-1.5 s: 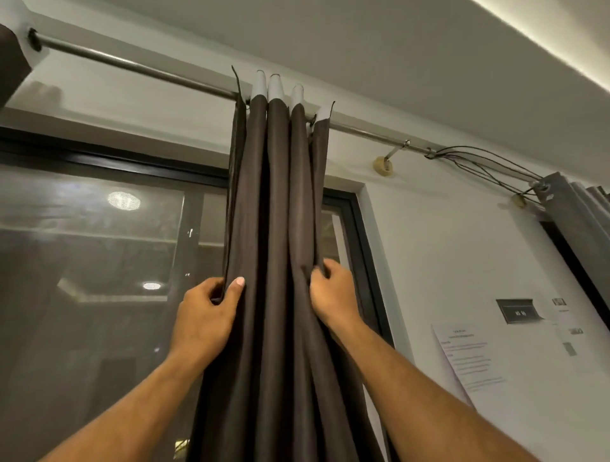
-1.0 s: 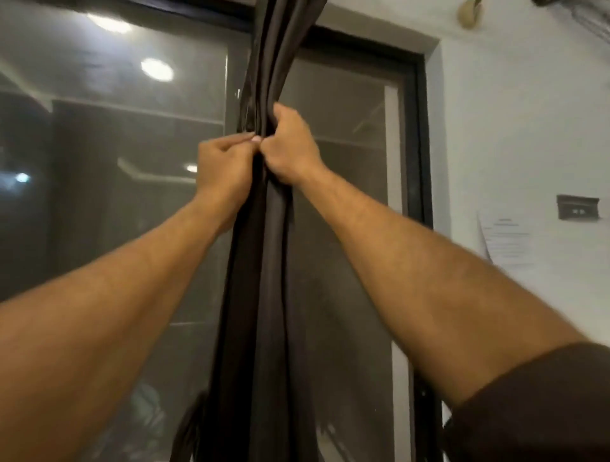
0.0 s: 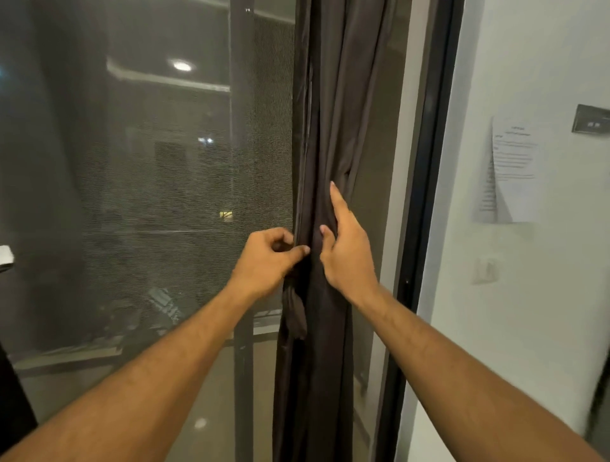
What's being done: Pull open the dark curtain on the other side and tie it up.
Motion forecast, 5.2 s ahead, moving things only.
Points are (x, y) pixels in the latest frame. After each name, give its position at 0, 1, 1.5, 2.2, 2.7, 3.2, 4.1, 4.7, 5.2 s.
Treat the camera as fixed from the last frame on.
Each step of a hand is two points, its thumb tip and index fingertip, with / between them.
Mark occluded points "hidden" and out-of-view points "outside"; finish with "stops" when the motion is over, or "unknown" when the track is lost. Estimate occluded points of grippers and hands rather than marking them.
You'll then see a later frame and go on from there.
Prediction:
dark brown satin curtain: (319, 248) (317, 268) (325, 263) (334, 256) (338, 249) (320, 251) (317, 254) stops
left hand: (307, 248)/(295, 255) (312, 286)/(323, 278) (333, 307)/(317, 302) (310, 281)/(317, 296) (359, 284)/(353, 280) (338, 274)/(321, 285) (312, 280)/(318, 300) (311, 297)/(322, 304) (296, 285)/(302, 297)
right hand: (324, 226)/(334, 182) (309, 232)/(305, 237) (318, 253)/(334, 235) (331, 256)/(328, 273) (338, 252)/(341, 260) (323, 269)/(340, 279) (316, 263)/(306, 292) (314, 277)/(320, 298) (303, 309)/(311, 303)

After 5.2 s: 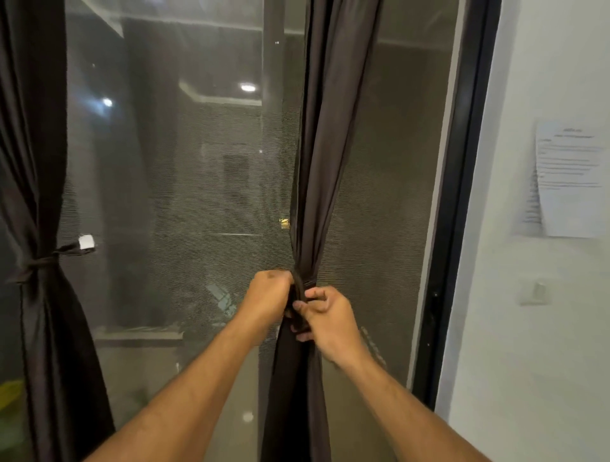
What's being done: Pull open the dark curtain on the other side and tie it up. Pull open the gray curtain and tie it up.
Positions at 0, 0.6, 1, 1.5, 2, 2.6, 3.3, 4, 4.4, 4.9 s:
dark brown satin curtain: (308, 252) (318, 245) (316, 245) (316, 252) (325, 250) (322, 244) (316, 245) (376, 363) hidden hidden
left hand: (290, 280)/(291, 290) (317, 289)/(310, 294) (310, 291)/(312, 299) (305, 289)/(309, 299) (311, 302)/(321, 304) (300, 297)/(303, 299) (298, 287)/(288, 283) outside/(603, 375) outside outside
right hand: (296, 302)/(304, 298) (314, 281)/(319, 284) (311, 281)/(318, 282) (320, 285)/(319, 277) (321, 285)/(325, 289) (318, 288)/(311, 281) (332, 289)/(344, 289) outside outside outside

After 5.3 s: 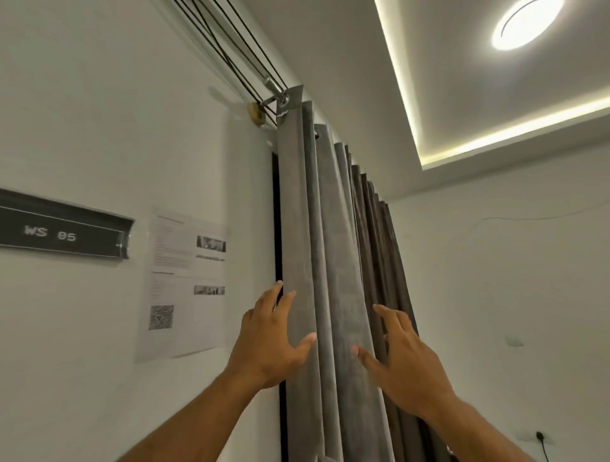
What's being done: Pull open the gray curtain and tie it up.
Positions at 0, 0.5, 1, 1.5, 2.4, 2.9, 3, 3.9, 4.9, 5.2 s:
gray curtain: (329, 305) (329, 305) (349, 259) (342, 242) (333, 245) (336, 245) (344, 246) (366, 253) (345, 347) (326, 361)
left hand: (317, 331)/(294, 285) (329, 253)/(311, 220) (304, 237)/(306, 213) (318, 217)/(301, 201) (298, 214)/(300, 208) (306, 222)/(302, 208) (304, 222)/(301, 196) (347, 221)/(348, 220) (347, 346)/(333, 333) (336, 377)/(341, 367)
right hand: (351, 342)/(374, 299) (347, 247)/(368, 217) (340, 250)/(362, 236) (307, 235)/(304, 223) (313, 228)/(310, 223) (323, 223)/(323, 213) (336, 222)/(355, 223) (356, 214)/(342, 209) (342, 328)/(351, 303) (328, 360)/(321, 352)

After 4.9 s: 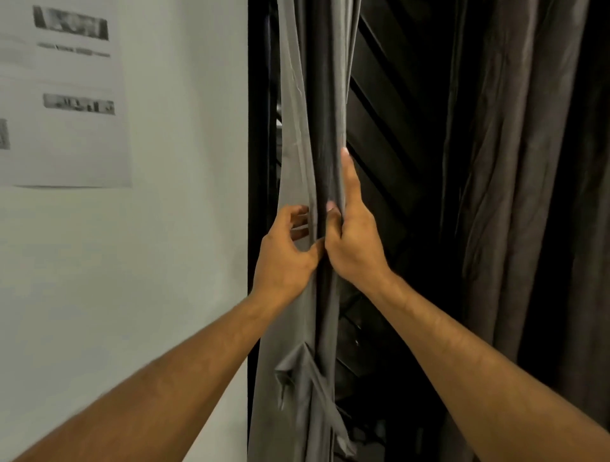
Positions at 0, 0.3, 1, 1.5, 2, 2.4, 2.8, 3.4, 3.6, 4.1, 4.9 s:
gray curtain: (315, 238) (313, 254) (304, 271) (298, 276) (302, 289) (286, 304) (279, 330) (287, 340) (285, 341) (267, 348) (266, 341)
left hand: (333, 238)/(312, 208) (303, 285)/(320, 272) (277, 329)/(273, 315) (320, 344)/(312, 330) (311, 332)/(303, 325) (304, 339)/(279, 367) (268, 394)/(276, 408) (284, 445)/(288, 444) outside/(282, 438) outside (251, 416)/(249, 454)
right hand: (328, 202)/(352, 146) (304, 255)/(310, 240) (302, 263)/(307, 259) (298, 238)/(275, 256) (314, 337)/(328, 348) (320, 360)/(301, 377) (279, 417)/outside (294, 422)/(244, 452) (279, 440)/(254, 457) (250, 454)/outside outside

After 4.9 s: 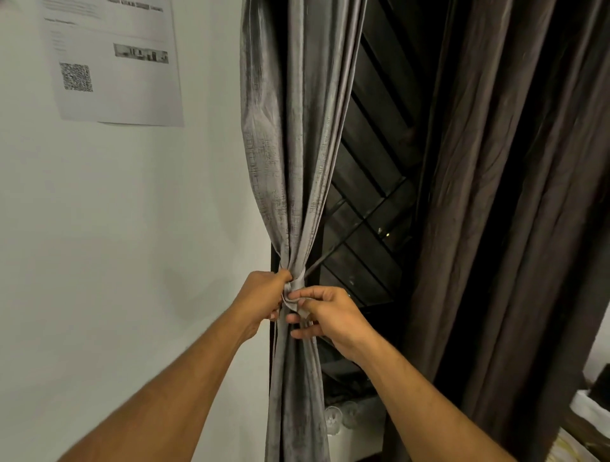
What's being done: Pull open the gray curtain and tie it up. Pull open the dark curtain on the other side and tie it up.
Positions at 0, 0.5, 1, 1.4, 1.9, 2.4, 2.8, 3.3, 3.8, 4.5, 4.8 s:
gray curtain: (294, 238) (285, 235) (281, 233) (276, 235) (297, 234) (296, 234) (306, 233) outside stops
dark brown patterned curtain: (481, 219) (481, 219) (481, 219) (481, 219) (481, 219) (481, 219) (481, 219) (481, 219) (554, 69) (546, 1) outside
left hand: (288, 276)/(290, 291) (287, 280)/(289, 293) (288, 293)/(284, 300) (273, 299)/(273, 293) (286, 294)/(279, 302) (272, 300)/(264, 307) (308, 301)/(291, 312) (450, 267)/(441, 273) (521, 86)/(516, 46) outside outside
right hand: (299, 303)/(288, 301) (291, 306)/(286, 296) (288, 281)/(297, 277) (282, 284)/(289, 285) (296, 283)/(304, 290) (330, 267)/(337, 282) (318, 293)/(327, 299) (454, 261)/(461, 274) (532, 99)/(562, 76) (479, 31)/(472, 9) (475, 17)/(468, 9)

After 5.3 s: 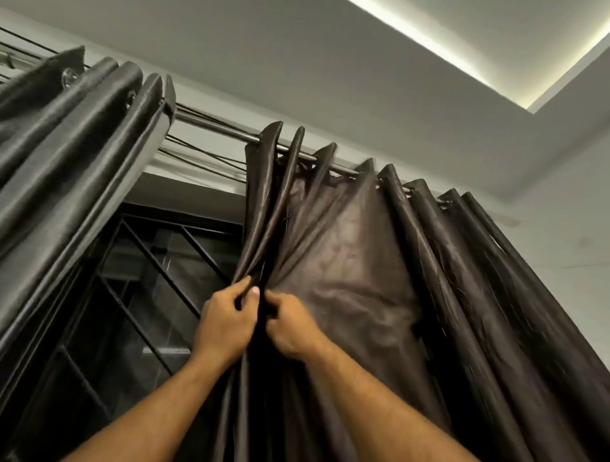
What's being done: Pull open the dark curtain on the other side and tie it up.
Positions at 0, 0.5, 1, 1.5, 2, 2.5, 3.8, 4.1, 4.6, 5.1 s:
dark brown patterned curtain: (319, 295) (328, 302) (263, 287) (276, 379) (292, 410) outside outside outside outside outside
left hand: (257, 287)/(251, 273) (280, 287)/(284, 241) (246, 287)/(236, 255) (275, 386)/(285, 378) (289, 438)/(305, 416) outside outside outside outside outside
right hand: (267, 324)/(259, 310) (355, 288)/(403, 283) (251, 271)/(244, 266) (277, 346)/(303, 304) (276, 378)/(294, 358) outside outside outside outside outside

